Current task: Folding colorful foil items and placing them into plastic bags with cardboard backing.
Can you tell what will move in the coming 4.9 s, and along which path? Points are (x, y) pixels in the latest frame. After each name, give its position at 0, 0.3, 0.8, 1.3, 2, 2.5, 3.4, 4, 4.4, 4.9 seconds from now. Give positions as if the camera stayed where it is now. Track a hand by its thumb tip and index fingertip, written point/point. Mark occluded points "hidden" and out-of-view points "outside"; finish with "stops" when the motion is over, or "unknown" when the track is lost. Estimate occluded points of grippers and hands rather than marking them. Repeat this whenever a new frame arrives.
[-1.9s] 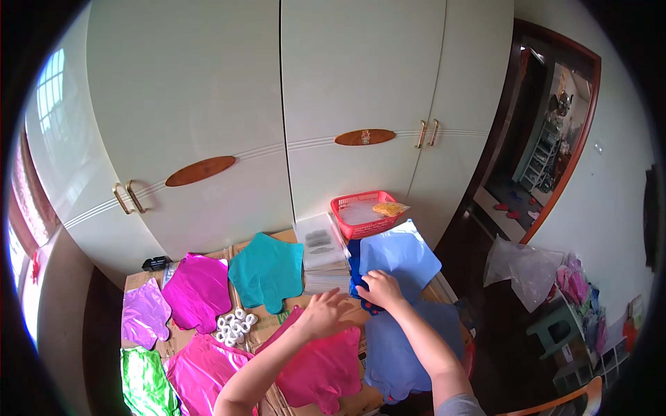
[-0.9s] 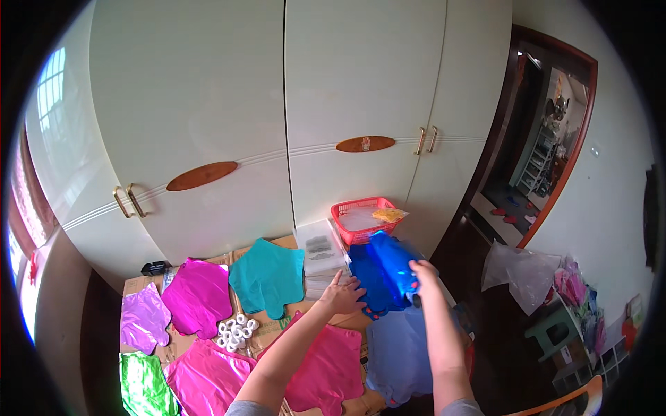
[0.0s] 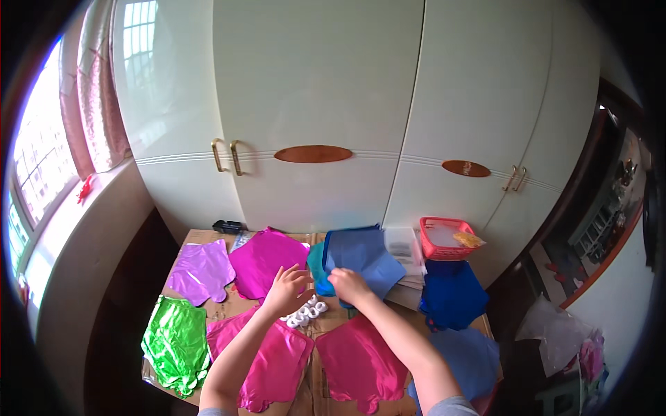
stack of colorful star-shaped foil balloons: (361, 260) (349, 263) (350, 262) (351, 262) (416, 218) (390, 153) (266, 263) (268, 261) (273, 258) (276, 258)
left hand: (312, 294)/(311, 281) (303, 296)/(303, 285) (320, 286)/(322, 281) (320, 283)/(317, 277) (324, 286)/(322, 270) (321, 277)/(317, 262) (243, 301)/(243, 291) (247, 297)/(250, 291) (252, 292)/(254, 289) (256, 290)/(251, 289)
right hand: (333, 282)/(334, 282) (324, 292)/(324, 288) (324, 287)/(332, 282) (328, 281)/(332, 280) (447, 192)/(447, 190) (369, 173)/(359, 166) (254, 292)/(256, 291) (254, 290)/(261, 286) (258, 284)/(261, 283) (259, 278)/(260, 279)

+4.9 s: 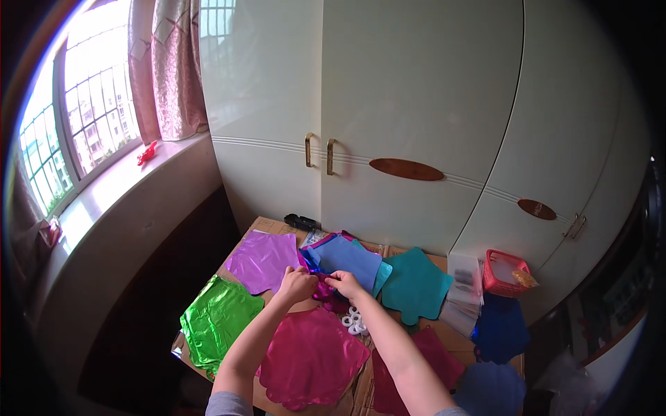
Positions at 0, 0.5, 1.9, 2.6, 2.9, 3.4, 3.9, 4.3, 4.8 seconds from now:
stack of colorful star-shaped foil balloons: (346, 262) (376, 246) (263, 258) (268, 256) (269, 257) (279, 244) (301, 189) (227, 314) (213, 317)
left hand: (319, 290)/(313, 287) (328, 284)/(325, 272) (244, 287)/(239, 280) (255, 286)/(253, 283) (260, 284)/(250, 274) (266, 287)/(242, 261) (251, 275)/(229, 258) (203, 346)/(194, 334) (202, 360)/(198, 352)
right hand: (324, 279)/(325, 279) (401, 242)/(398, 242) (260, 293)/(260, 289) (261, 283)/(266, 282) (262, 283)/(266, 281) (285, 258)/(284, 255) (299, 235)/(294, 233) (219, 348)/(222, 349) (214, 355)/(216, 354)

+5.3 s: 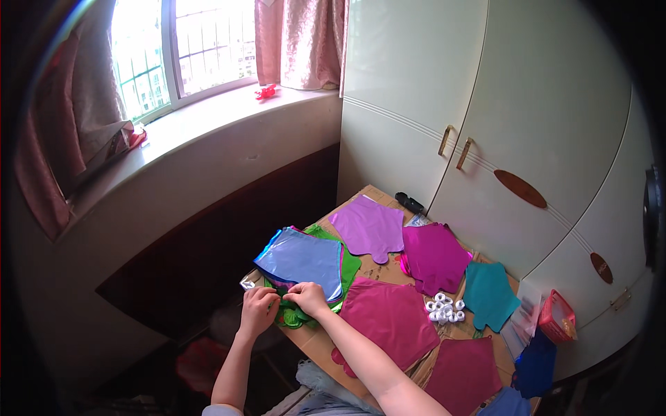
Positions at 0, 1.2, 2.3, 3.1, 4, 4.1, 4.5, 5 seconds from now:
stack of colorful star-shaped foil balloons: (303, 262) (409, 240) (447, 371) (445, 377) (425, 398) stops
left hand: (278, 301)/(278, 295) (293, 304)/(283, 266) (419, 381)/(426, 369) (405, 403)/(412, 376) outside outside outside outside
right hand: (284, 295)/(290, 293) (452, 233)/(453, 226) (464, 395)/(480, 383) (481, 361)/(487, 357) (458, 389)/(468, 380) (460, 379)/(468, 369) (454, 349)/(452, 354) (462, 356)/(463, 361)

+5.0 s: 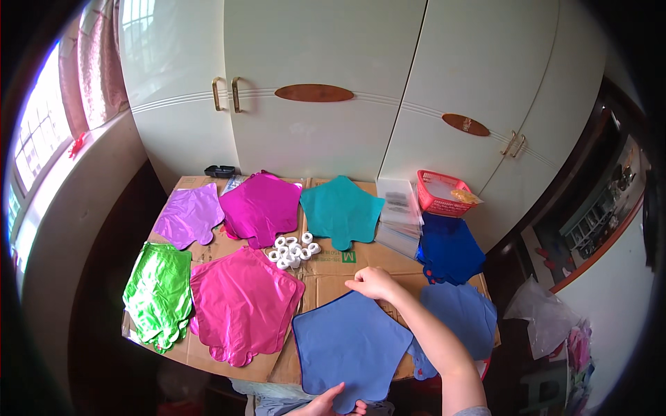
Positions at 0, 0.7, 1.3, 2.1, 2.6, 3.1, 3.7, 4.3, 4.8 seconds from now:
stack of colorful star-shaped foil balloons: (350, 345) (350, 346) (354, 335) (352, 314) (357, 308) (360, 313) (367, 312) stops
left hand: (340, 382)/(360, 396) (336, 377)/(357, 391) (350, 374)/(361, 383) (353, 355)/(361, 362) (355, 353)/(363, 357) (323, 312)/(309, 304) (347, 319)/(342, 316) (347, 322)/(339, 317) (355, 325)/(342, 316)
right hand: (352, 284)/(358, 288) (348, 283)/(358, 286) (353, 278)/(361, 283) (352, 282)/(359, 269) (345, 307)/(347, 288) (339, 316)/(342, 286) (342, 315)/(343, 284) (347, 318)/(346, 290) (360, 292)/(364, 291)

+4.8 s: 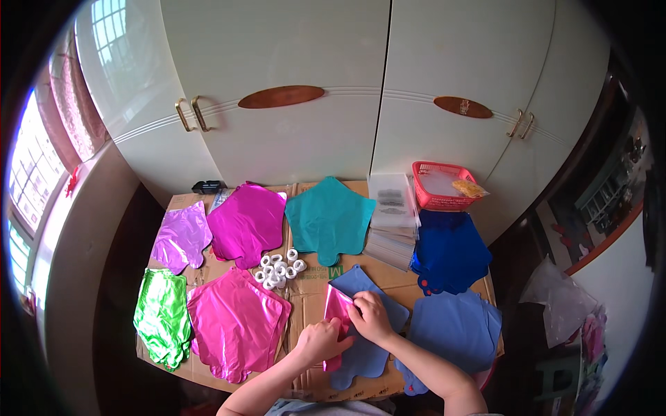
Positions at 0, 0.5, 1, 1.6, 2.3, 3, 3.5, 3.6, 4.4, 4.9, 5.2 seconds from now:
left hand: (346, 339)/(333, 330) (330, 335)/(339, 303) (333, 339)/(340, 300) (329, 329)/(339, 295) (328, 341)/(335, 293) (333, 342)/(336, 289) (335, 365)/(348, 311) (335, 366)/(349, 313) (346, 363)/(351, 310) (345, 362)/(351, 311) unknown
right hand: (350, 307)/(354, 305) (353, 305)/(356, 303) (354, 305)/(357, 304) (332, 353)/(338, 327) (334, 363)/(342, 326) (332, 368)/(343, 324) (362, 311)/(376, 292) (369, 300)/(381, 283) (382, 294)/(391, 285) (372, 314)/(389, 295) (383, 296)/(400, 274)

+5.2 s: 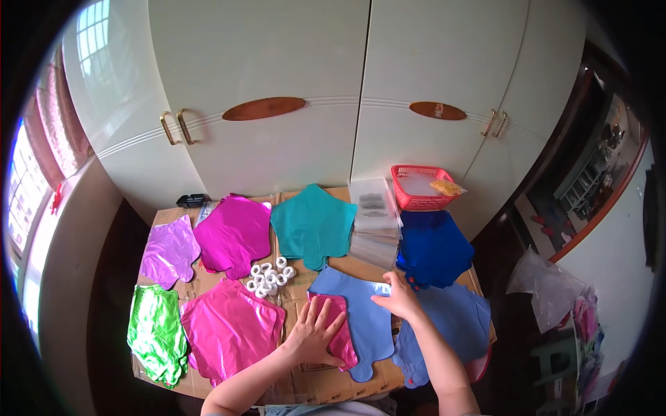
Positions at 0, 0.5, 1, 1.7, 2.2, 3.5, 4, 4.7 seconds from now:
stack of colorful star-shaped foil balloons: (351, 320) (347, 319) (338, 318) (338, 319) stops
right hand: (372, 296)/(386, 274) (367, 330)/(380, 317) (343, 349)/(344, 324) (341, 349)/(339, 331) (342, 351)/(338, 334) (342, 352)/(339, 336) (343, 353)/(338, 339) (367, 373)/(360, 359)

